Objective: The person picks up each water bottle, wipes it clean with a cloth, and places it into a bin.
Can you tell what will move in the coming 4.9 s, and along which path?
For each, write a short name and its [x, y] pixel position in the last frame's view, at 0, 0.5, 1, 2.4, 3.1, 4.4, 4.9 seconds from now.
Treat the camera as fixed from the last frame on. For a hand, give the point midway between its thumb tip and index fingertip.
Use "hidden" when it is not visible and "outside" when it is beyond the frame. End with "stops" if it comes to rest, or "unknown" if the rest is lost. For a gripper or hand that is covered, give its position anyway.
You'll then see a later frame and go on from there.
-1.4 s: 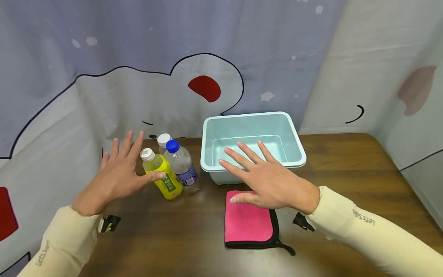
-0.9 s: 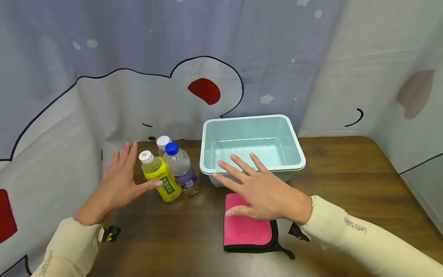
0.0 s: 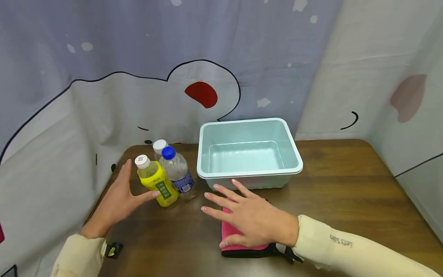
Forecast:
yellow bottle with white cap: [156, 182] [156, 182] [156, 182] [156, 182] [153, 184] [162, 202] [172, 206]
pink cloth with black trim: [246, 231] [246, 231] [246, 231] [246, 225] [247, 226] [246, 222] [248, 220]
left hand: [143, 174] [145, 173] [147, 175] [153, 176] [150, 179] [160, 197] [170, 202]
right hand: [209, 225] [213, 229] [220, 229] [228, 227] [228, 227] [232, 218] [242, 219]

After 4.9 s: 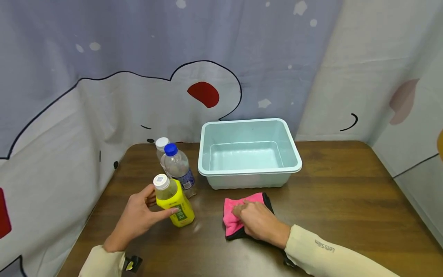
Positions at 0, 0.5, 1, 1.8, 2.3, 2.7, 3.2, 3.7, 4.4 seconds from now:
yellow bottle with white cap: [174, 202] [185, 200] [196, 200] [228, 199] [243, 198] [248, 198] [249, 202] stops
pink cloth with black trim: [247, 215] [255, 211] [264, 207] [281, 202] [280, 198] [272, 195] [269, 200] [271, 202] [273, 204]
left hand: [172, 198] [184, 196] [195, 196] [227, 194] [242, 194] [246, 194] [250, 198] stops
right hand: [241, 216] [249, 209] [252, 203] [271, 192] [276, 186] [266, 184] [260, 186] [265, 188] [270, 188]

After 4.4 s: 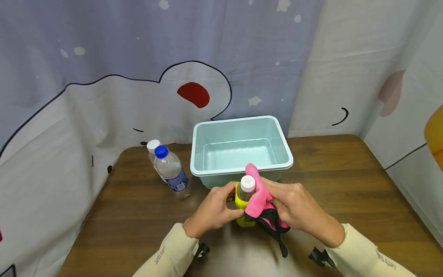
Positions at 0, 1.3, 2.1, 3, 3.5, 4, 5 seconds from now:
pink cloth with black trim: [264, 202] [269, 221] [276, 204] [264, 198] [269, 206] [269, 220] [272, 201]
right hand: [261, 186] [265, 214] [271, 191] [259, 187] [268, 199] [267, 208] [268, 190]

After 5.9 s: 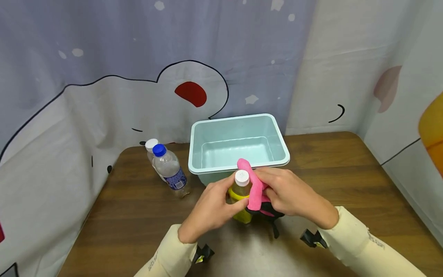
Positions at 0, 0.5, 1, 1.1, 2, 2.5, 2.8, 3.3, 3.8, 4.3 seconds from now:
pink cloth with black trim: [260, 191] [264, 201] [269, 220] [267, 221] [265, 191] [259, 191] [262, 207] [271, 212] [273, 208] [275, 222]
left hand: [245, 190] [246, 188] [242, 192] [241, 192] [244, 187] [237, 191] [236, 192] [235, 192] [237, 193] [238, 191]
right hand: [254, 182] [260, 191] [262, 208] [261, 210] [259, 182] [252, 182] [252, 194] [264, 203] [263, 204] [260, 221]

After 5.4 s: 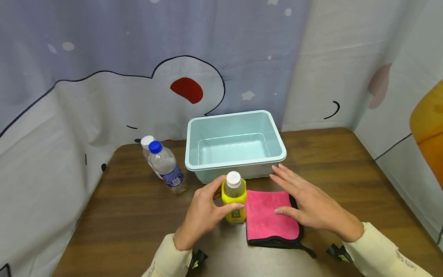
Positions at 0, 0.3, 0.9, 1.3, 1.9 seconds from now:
right hand: [269, 192] [274, 176] [276, 154] [277, 141] [273, 137]

